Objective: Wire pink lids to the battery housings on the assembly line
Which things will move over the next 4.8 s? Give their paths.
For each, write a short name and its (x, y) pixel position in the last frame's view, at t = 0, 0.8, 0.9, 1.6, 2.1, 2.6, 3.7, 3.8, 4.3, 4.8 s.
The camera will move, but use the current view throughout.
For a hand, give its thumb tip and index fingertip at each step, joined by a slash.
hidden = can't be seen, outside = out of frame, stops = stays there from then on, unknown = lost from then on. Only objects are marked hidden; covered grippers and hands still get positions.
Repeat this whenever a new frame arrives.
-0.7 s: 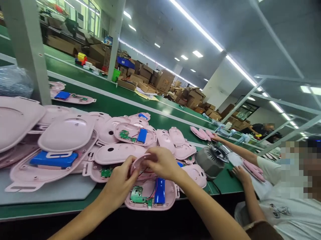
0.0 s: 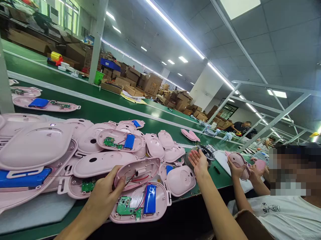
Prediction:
pink lid with motor and wires: (138, 172) (134, 179) (132, 181) (132, 181) (137, 175) (135, 178) (136, 179) (139, 181) (134, 181) (136, 173)
small yellow tape strip: hidden hidden hidden hidden hidden hidden hidden hidden (124, 179) (127, 170)
left hand: (129, 176)/(128, 172) (126, 180)/(133, 172) (125, 181)/(133, 174) (128, 177)/(132, 172) (133, 174)/(131, 174) (129, 175)/(130, 178) (131, 175)/(132, 175) (130, 175)/(132, 173) (124, 173)/(128, 178) (125, 165)/(129, 162)
right hand: (199, 150)/(196, 152) (145, 170)/(146, 175) (135, 172)/(136, 176) (143, 166)/(144, 164) (202, 152)/(197, 155) (199, 159)/(200, 159) (207, 164)/(209, 163) (193, 162)/(193, 161) (129, 192)/(129, 195) (221, 163)/(215, 167)

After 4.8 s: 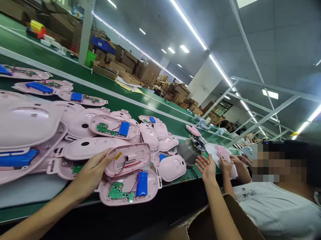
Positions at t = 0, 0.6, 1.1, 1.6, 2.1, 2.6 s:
pink lid with motor and wires: (128, 160) (128, 160) (127, 163) (123, 164) (122, 165) (120, 167)
small yellow tape strip: (118, 156) (118, 156) (116, 160) (111, 165) (109, 166) (109, 168)
left hand: (116, 151)/(120, 149) (116, 152)/(118, 149) (116, 156)/(123, 155) (108, 161)/(115, 164) (110, 173)/(119, 167) (108, 176)/(117, 164)
right hand: (210, 154)/(204, 157) (204, 153)/(203, 154) (183, 156)/(181, 154) (117, 178)/(118, 181) (116, 174)/(124, 177) (117, 175)/(119, 179)

